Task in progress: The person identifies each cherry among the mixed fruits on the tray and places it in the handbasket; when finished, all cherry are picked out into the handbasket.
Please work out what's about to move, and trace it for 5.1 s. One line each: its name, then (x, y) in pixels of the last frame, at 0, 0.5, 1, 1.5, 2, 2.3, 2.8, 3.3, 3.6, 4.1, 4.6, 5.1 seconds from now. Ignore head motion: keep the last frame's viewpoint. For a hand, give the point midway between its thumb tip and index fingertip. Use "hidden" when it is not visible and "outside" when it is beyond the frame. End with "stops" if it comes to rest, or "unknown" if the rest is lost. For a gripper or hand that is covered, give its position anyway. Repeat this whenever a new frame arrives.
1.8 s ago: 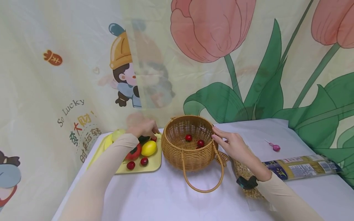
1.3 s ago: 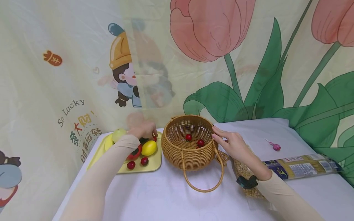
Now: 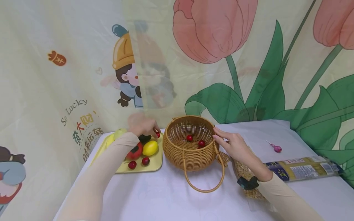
red cherry: (158, 134) (158, 130) (154, 127) (152, 121) (169, 123) (182, 126) (193, 128) (198, 125) (202, 128) (203, 133) (203, 135) (198, 141)
left hand: (158, 136) (157, 131) (155, 128) (152, 122) (169, 125) (182, 127) (194, 128) (199, 126) (202, 129) (204, 134) stops

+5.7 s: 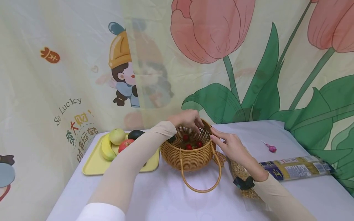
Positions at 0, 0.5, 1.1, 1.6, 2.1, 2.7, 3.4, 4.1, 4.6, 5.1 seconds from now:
dark red cherry: (128, 166) (128, 166) (128, 166) (128, 166) (128, 166) (128, 166) (130, 165) (130, 165) (124, 164) (125, 154)
left hand: (201, 130) (196, 123) (163, 131) (142, 144) (127, 165) (125, 167) (132, 167) (132, 167) (126, 166) (126, 156)

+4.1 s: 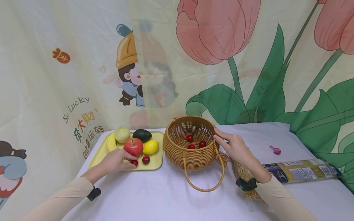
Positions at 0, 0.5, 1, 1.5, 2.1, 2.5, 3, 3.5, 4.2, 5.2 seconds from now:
dark red cherry: (134, 163) (129, 162) (130, 151) (152, 135) (179, 124) (189, 123) (200, 127) (203, 131) (203, 135) (197, 142)
left hand: (136, 164) (131, 164) (131, 154) (152, 137) (179, 126) (189, 125) (200, 129) (204, 133) (203, 137) (204, 133)

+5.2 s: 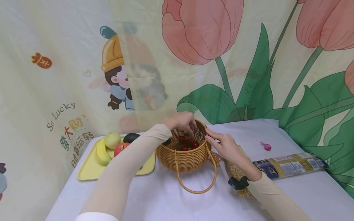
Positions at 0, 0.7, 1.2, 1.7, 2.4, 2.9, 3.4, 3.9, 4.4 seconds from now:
left hand: (195, 133) (186, 127) (161, 134) (137, 145) (132, 166) (139, 167) (140, 167) (139, 167) (132, 163)

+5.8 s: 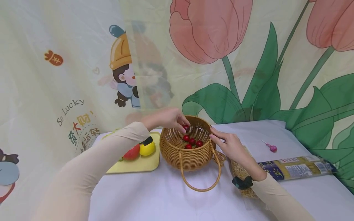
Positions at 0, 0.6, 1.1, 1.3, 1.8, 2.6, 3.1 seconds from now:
dark red cherry: (186, 128) (198, 126) (201, 131) (202, 132) (202, 134) (195, 145) (195, 145)
left hand: (186, 131) (199, 128) (202, 134) (203, 136) (203, 136) (203, 134) (202, 126)

